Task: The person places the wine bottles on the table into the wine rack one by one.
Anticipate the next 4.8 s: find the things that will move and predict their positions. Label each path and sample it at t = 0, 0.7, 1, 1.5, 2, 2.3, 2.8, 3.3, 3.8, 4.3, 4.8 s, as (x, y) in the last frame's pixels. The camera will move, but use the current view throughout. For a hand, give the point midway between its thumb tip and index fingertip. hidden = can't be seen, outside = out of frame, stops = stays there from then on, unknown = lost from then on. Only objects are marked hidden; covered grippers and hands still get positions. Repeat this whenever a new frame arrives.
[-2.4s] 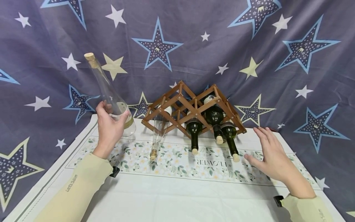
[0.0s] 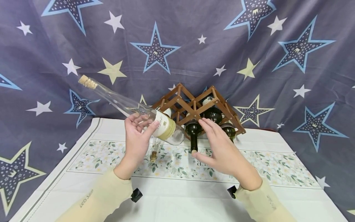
clear corked wine bottle with white and gold label: (140, 114) (153, 122) (154, 123) (156, 124) (160, 124) (162, 124) (165, 123) (165, 124) (166, 127) (165, 132) (165, 135)
left hand: (145, 117) (155, 125) (157, 127) (160, 128) (163, 126) (165, 127) (164, 139) (155, 131) (154, 127) (153, 131) (154, 135)
right hand: (192, 136) (180, 138) (180, 138) (180, 137) (185, 135) (189, 132) (192, 131) (193, 131) (193, 132) stops

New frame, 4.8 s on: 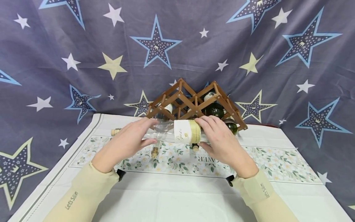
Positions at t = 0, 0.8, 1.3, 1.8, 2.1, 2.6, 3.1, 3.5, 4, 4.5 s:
clear corked wine bottle with white and gold label: (166, 131) (165, 131) (160, 134) (155, 134) (152, 134) (150, 134) (150, 132) (153, 131) (159, 131) (165, 129)
left hand: (155, 132) (153, 134) (146, 137) (141, 138) (138, 139) (137, 140) (137, 139) (139, 140) (146, 140) (154, 139)
right hand: (193, 131) (196, 125) (203, 120) (216, 122) (229, 124) (245, 129) (252, 137) stops

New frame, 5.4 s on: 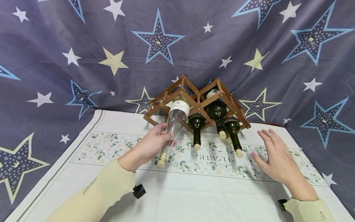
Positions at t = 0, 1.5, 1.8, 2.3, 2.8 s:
clear corked wine bottle with white and gold label: (175, 122) (179, 110) stops
left hand: (166, 129) (172, 115) stops

